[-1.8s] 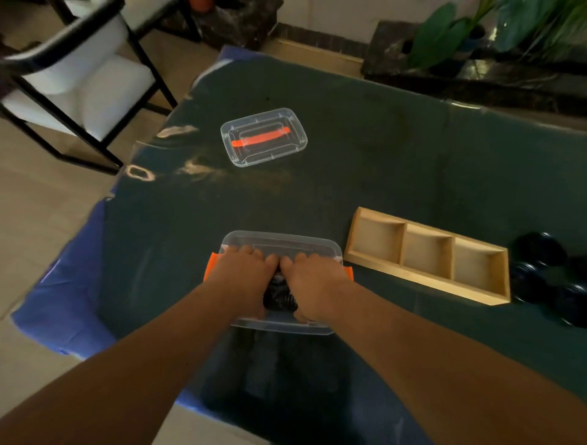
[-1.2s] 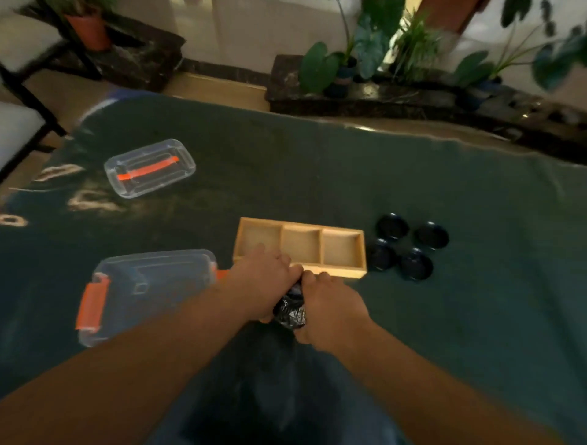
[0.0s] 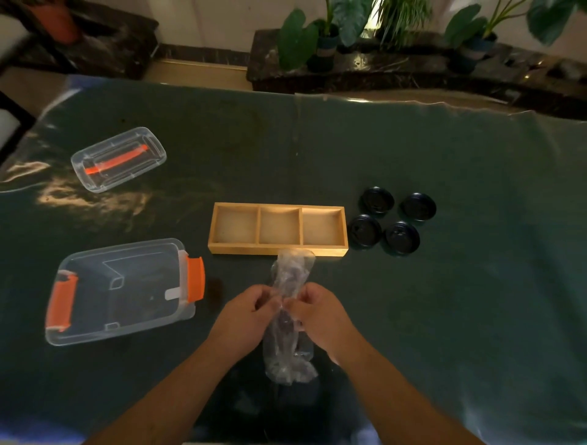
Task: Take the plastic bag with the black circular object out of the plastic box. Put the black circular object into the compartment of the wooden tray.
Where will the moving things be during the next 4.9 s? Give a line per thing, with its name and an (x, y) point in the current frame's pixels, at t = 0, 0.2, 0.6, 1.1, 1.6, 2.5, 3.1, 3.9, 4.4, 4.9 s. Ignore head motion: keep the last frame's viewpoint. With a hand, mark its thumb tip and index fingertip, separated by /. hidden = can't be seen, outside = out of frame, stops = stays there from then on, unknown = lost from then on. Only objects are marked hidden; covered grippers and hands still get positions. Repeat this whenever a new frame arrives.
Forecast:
clear plastic bag: (290, 319) (292, 323) (295, 321) (316, 332) (323, 323) (284, 312) (294, 334) (320, 342) stops
stack of black cup lids: (286, 330) (286, 330) (286, 330) (304, 313) (297, 302) (285, 283) (317, 234) (254, 276) (158, 238) (160, 227)
short stack of black cup lids: hidden hidden hidden hidden hidden hidden hidden hidden (240, 214) (226, 218)
left hand: (280, 297)/(282, 298) (281, 291)/(279, 288) (294, 308)/(291, 300) (287, 295)/(281, 301) (253, 276)/(265, 295) (245, 300)/(241, 307) (266, 263)/(249, 244) (255, 287)/(233, 245) (162, 239)/(158, 216) (163, 232)/(163, 208)
right hand: (283, 301)/(289, 307) (289, 292)/(299, 292) (321, 294)/(321, 288) (292, 309)/(289, 293) (292, 325)/(280, 277) (298, 285)/(282, 284) (312, 245)/(350, 202) (268, 268)/(269, 239) (226, 219)/(245, 190) (224, 234)/(226, 199)

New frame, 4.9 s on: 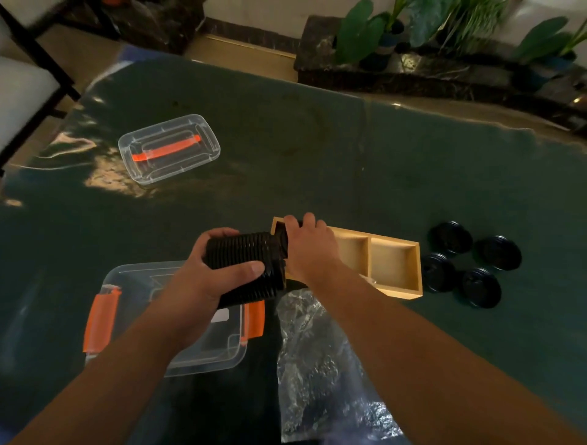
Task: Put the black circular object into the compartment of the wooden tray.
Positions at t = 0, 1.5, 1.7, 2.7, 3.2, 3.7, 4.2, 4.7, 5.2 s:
stack of black cup lids: (244, 268) (312, 274) (323, 276) (392, 258) (397, 261) stops
short stack of black cup lids: (288, 239) (298, 245) stops
black cup lid: (437, 273) (437, 273) (437, 273) (437, 273) (437, 273) (437, 273) (433, 289) (419, 278) (409, 278)
black cup lid: (479, 287) (479, 287) (479, 287) (479, 287) (479, 287) (503, 286) (517, 291) (479, 281) (442, 278)
left hand: (255, 282)/(243, 237) (334, 272)/(324, 249) (341, 269)/(330, 251) (425, 319)/(385, 340) (420, 290)/(389, 295) (456, 279)/(453, 288) (457, 290)/(449, 291) (438, 280)/(445, 279) (419, 275)/(427, 267)
right hand: (282, 257)/(289, 216) (327, 273)/(345, 232) (327, 268)/(349, 230) (378, 278)/(403, 235) (415, 265)/(433, 243) (461, 304)/(466, 292) (461, 325)/(461, 317) (468, 308)/(470, 303) (463, 273)/(457, 258)

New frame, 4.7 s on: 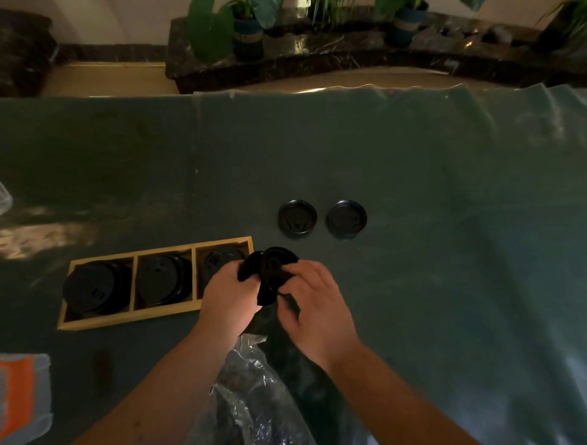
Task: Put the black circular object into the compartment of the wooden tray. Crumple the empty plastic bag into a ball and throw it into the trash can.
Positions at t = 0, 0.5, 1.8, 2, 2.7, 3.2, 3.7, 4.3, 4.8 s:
clear plastic bag: (249, 399) (249, 399) (249, 399) (249, 399) (249, 399) (249, 399) (249, 399) (249, 399) (228, 400)
black cup lid: (255, 275) (241, 279) (245, 284) (236, 283) (202, 306) (216, 267) (229, 267) (218, 271) (218, 271)
black cup lid: (277, 268) (240, 276) (243, 283) (233, 282) (195, 307) (212, 267) (227, 266) (218, 270) (218, 270)
black cup lid: (297, 217) (297, 217) (246, 280) (238, 279) (209, 302) (220, 264) (230, 264) (217, 269) (217, 269)
black cup lid: (346, 218) (346, 218) (325, 212) (252, 258) (199, 304) (213, 265) (226, 264) (216, 269) (216, 269)
left hand: (256, 275)/(261, 272) (233, 277)/(238, 265) (235, 278)/(237, 269) (234, 278)/(241, 264) (184, 289)/(210, 291) (194, 266)/(178, 261) (215, 262)/(203, 254) (173, 327)/(157, 317) outside
right hand: (283, 297)/(284, 292) (279, 260)/(272, 244) (327, 232)/(327, 226) (254, 300)/(252, 290) (190, 334)/(194, 315) (219, 255)/(222, 248) (231, 253)/(237, 244) (241, 278)/(251, 266) (251, 417)/(247, 425)

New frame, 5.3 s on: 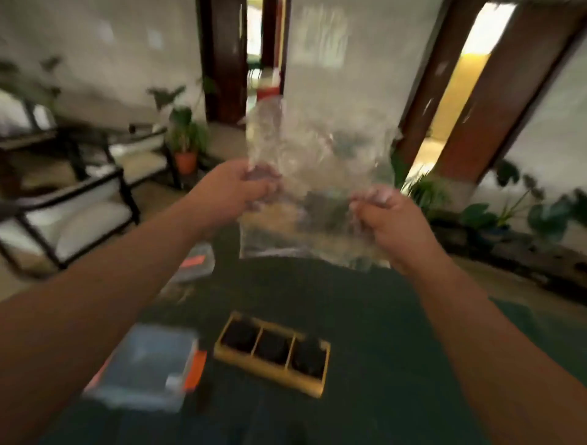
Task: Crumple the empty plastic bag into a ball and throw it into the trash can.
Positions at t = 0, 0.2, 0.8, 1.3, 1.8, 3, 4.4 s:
clear plastic bag: (316, 184) (364, 72) outside outside outside hidden outside
left hand: (272, 191)/(277, 188) (300, 32)/(307, 28) outside outside outside unknown
right hand: (353, 208)/(352, 210) (431, 74)/(425, 68) outside outside outside unknown

